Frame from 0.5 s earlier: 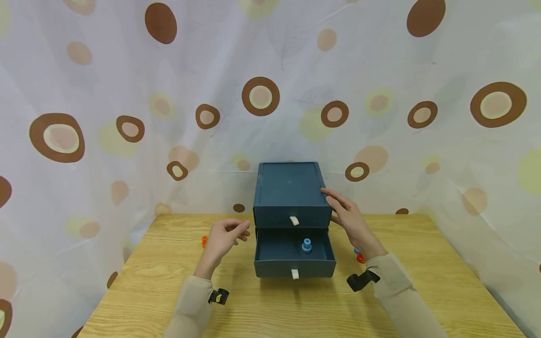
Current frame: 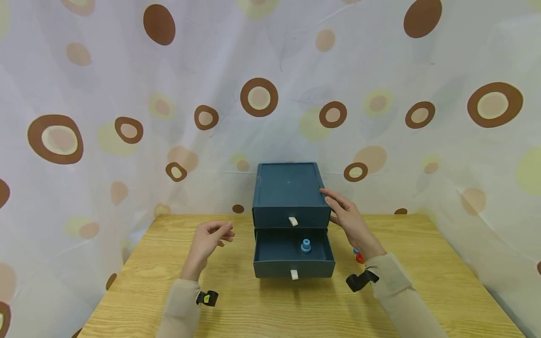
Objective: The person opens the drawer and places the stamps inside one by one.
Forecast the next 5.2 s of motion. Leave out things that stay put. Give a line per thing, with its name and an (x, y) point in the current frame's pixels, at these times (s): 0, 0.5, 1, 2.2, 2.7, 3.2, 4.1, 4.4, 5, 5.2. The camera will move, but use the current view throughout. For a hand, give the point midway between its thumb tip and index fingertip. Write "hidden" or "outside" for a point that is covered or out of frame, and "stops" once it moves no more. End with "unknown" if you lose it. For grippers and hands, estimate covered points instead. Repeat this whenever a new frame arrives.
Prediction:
orange stamp: (205, 243) (205, 243) (205, 243) (205, 243) (205, 245) (206, 244) (211, 241) (217, 237) (225, 233) (227, 232)
left hand: (240, 223) (228, 223) (209, 223) (209, 230) (213, 235) (216, 236) (221, 233) (228, 230) (235, 226) (236, 226)

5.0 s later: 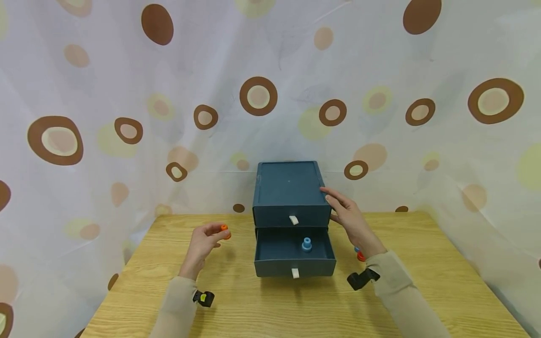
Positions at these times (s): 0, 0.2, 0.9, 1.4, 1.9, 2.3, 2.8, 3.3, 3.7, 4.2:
orange stamp: (226, 232) (227, 231) (237, 227) (246, 228) (254, 228) (258, 227) (267, 228) (272, 232) (275, 237) (276, 238)
left hand: (236, 225) (237, 225) (247, 221) (256, 222) (263, 222) (267, 223) (276, 223) (281, 228) (284, 233) (285, 235)

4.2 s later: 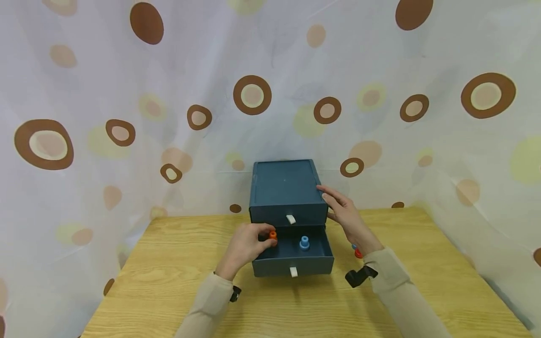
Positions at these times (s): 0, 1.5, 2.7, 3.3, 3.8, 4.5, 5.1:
left hand: (282, 235) (283, 236) (279, 233) (292, 247) (298, 257) (304, 270) (302, 264)

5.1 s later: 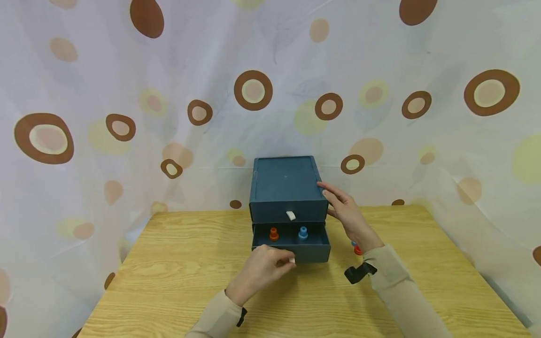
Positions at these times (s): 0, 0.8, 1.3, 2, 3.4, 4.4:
dark blue drawer with white tab: (292, 244) (290, 235) (290, 231) stops
left hand: (302, 260) (300, 241) (300, 236) (295, 230) (263, 194) (265, 191)

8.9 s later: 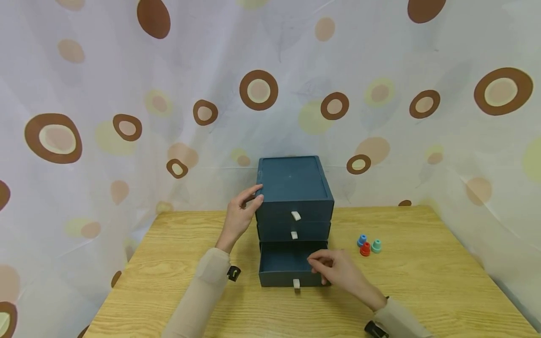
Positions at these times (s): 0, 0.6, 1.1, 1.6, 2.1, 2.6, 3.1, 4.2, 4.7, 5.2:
mint green stamp: (376, 246) (376, 246) (376, 246) (376, 246) (376, 246) (375, 245) (376, 243) (365, 233) (347, 240) (331, 246)
right hand: (312, 259) (335, 238) (360, 225) (374, 224) (376, 231) (376, 239) (377, 238) (366, 226) (349, 233) (334, 239)

